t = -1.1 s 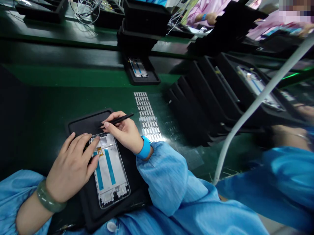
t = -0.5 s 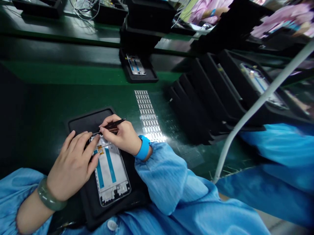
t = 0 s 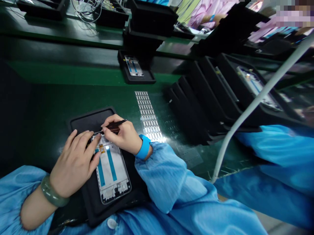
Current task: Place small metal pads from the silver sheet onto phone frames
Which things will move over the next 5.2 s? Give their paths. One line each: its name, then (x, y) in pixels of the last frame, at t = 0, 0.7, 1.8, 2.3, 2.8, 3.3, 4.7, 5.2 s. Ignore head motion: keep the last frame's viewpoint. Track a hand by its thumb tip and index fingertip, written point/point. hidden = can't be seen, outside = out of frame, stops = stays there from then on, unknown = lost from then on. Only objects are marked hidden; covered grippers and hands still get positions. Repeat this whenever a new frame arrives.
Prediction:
black tweezers: (113, 125) (113, 124) (110, 125) (112, 124) (116, 122) (108, 131) (115, 124) (138, 119)
left hand: (98, 153)/(100, 136) (99, 154)/(101, 136) (98, 154)/(100, 137) (98, 154)/(101, 137) (98, 154)/(101, 137) (99, 155)/(99, 139) (97, 153)/(101, 137) (90, 146)/(74, 129)
right hand: (105, 129)/(104, 127) (104, 129)/(103, 127) (100, 130)/(101, 128) (100, 128)/(102, 127) (104, 126)/(105, 126) (101, 131)/(100, 132) (103, 128)/(104, 127) (128, 116)/(125, 116)

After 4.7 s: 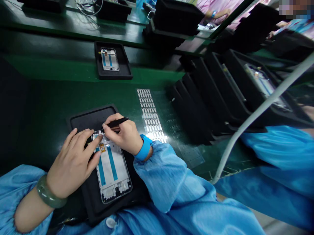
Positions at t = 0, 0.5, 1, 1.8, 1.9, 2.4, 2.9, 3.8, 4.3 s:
black tweezers: (116, 123) (141, 117) (124, 124) (182, 138) (180, 138) (201, 144) (201, 145) (201, 139) (188, 148)
black tray with phone frame: (111, 164) (111, 166) (94, 160) (102, 74) (79, 91) (157, 88) (171, 66) (155, 71) (155, 71)
black tray with phone frame: (111, 60) (111, 60) (111, 60) (111, 60) (111, 60) (111, 60) (111, 60) (97, 53) (103, 129)
left hand: (98, 152)/(102, 135) (90, 144)/(74, 127) (92, 121)/(83, 111) (94, 95)/(87, 89) (90, 109)/(83, 103) (143, 108)/(139, 107) (161, 91)/(160, 85) (96, 70)/(85, 70) (102, 171)/(107, 167)
right hand: (103, 126)/(104, 126) (130, 115)/(127, 114) (120, 128)/(126, 139) (178, 131)/(169, 140) (176, 133)/(168, 141) (190, 138)/(182, 140) (188, 139)/(183, 138) (188, 133)/(183, 132) (179, 144)/(178, 144)

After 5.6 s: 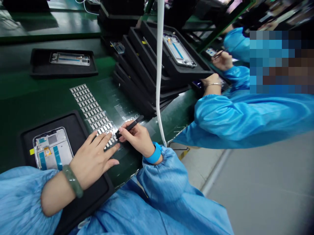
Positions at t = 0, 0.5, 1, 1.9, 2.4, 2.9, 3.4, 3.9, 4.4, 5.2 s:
black tweezers: (130, 127) (130, 127) (127, 127) (137, 122) (137, 127) (132, 125) (131, 112) (92, 111) (46, 125) (56, 123)
silver sheet of metal pads: (92, 114) (92, 114) (92, 114) (92, 114) (106, 113) (105, 113) (104, 109) (97, 104) stops
small metal pad: hidden hidden hidden hidden hidden hidden (117, 120) (57, 129) (30, 157) (35, 145)
left hand: (117, 160)/(119, 144) (115, 156)/(118, 142) (114, 157)/(115, 141) (121, 148)/(119, 136) (116, 139)/(118, 140) (115, 138)/(117, 140) (118, 138)/(115, 113) (58, 140)/(68, 134) (41, 150)/(47, 160) (45, 168)/(44, 154)
right hand: (119, 129)/(122, 129) (120, 125)/(124, 126) (118, 129)/(120, 126) (128, 119)/(129, 120) (127, 125)/(129, 127) (123, 124)/(122, 124) (123, 111)/(123, 107) (66, 113)/(70, 100) (16, 140)/(29, 128) (37, 131)/(48, 128)

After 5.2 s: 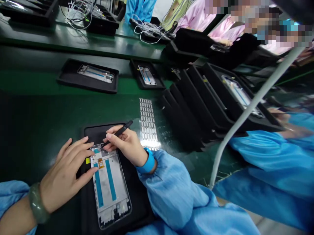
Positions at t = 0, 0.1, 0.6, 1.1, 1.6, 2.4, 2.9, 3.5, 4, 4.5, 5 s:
black tweezers: (119, 132) (118, 132) (117, 133) (116, 133) (121, 135) (115, 137) (111, 142) (114, 136) (113, 136) (113, 136) (111, 135)
left hand: (93, 168)/(95, 154) (94, 168)/(95, 154) (94, 169)/(95, 154) (93, 166)/(100, 151) (95, 166)/(101, 150) (94, 165)/(100, 149) stops
right hand: (107, 135)/(108, 132) (106, 136)/(107, 132) (104, 136)/(105, 130) (103, 136)/(104, 130) (106, 137)/(107, 132) (103, 139)/(100, 136) (101, 143)/(97, 140) (102, 140)/(100, 138) (101, 139)/(99, 138) (100, 139)/(99, 137) (99, 139)/(97, 135)

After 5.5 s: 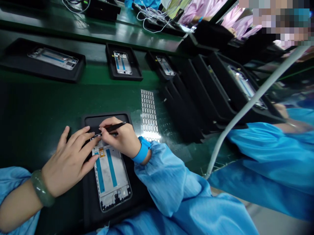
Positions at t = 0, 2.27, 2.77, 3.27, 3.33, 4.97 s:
black tweezers: (112, 128) hidden (121, 119) hidden hidden hidden
black tray with phone frame: (112, 170) hidden hidden (110, 144) (96, 144) hidden
black tray with phone frame: (123, 63) (123, 63) (123, 63) (123, 63) (123, 63) (106, 149)

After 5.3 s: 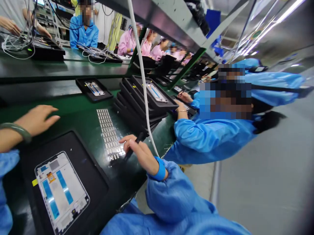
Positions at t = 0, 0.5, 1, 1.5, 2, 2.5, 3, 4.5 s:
black tweezers: (134, 145) (130, 146) (131, 142) (93, 144) (71, 144) (71, 148) (71, 148) (65, 145)
small metal pad: hidden hidden (117, 151) (71, 166) (45, 159) (47, 164) (47, 164) hidden
left hand: (64, 113)/(64, 113) (111, 170)/(117, 164) (110, 172)/(116, 164) (72, 170)/(74, 168) (49, 192)/(47, 173) (50, 192)/(48, 174) (50, 192)/(48, 175) (48, 188)/(52, 167)
right hand: (129, 142)/(124, 152) (123, 144)/(124, 147) (124, 138)/(124, 139) (78, 147)/(79, 142) (55, 148)/(59, 145) (54, 152)/(54, 148) (55, 152)/(54, 148) (51, 153)/(50, 143)

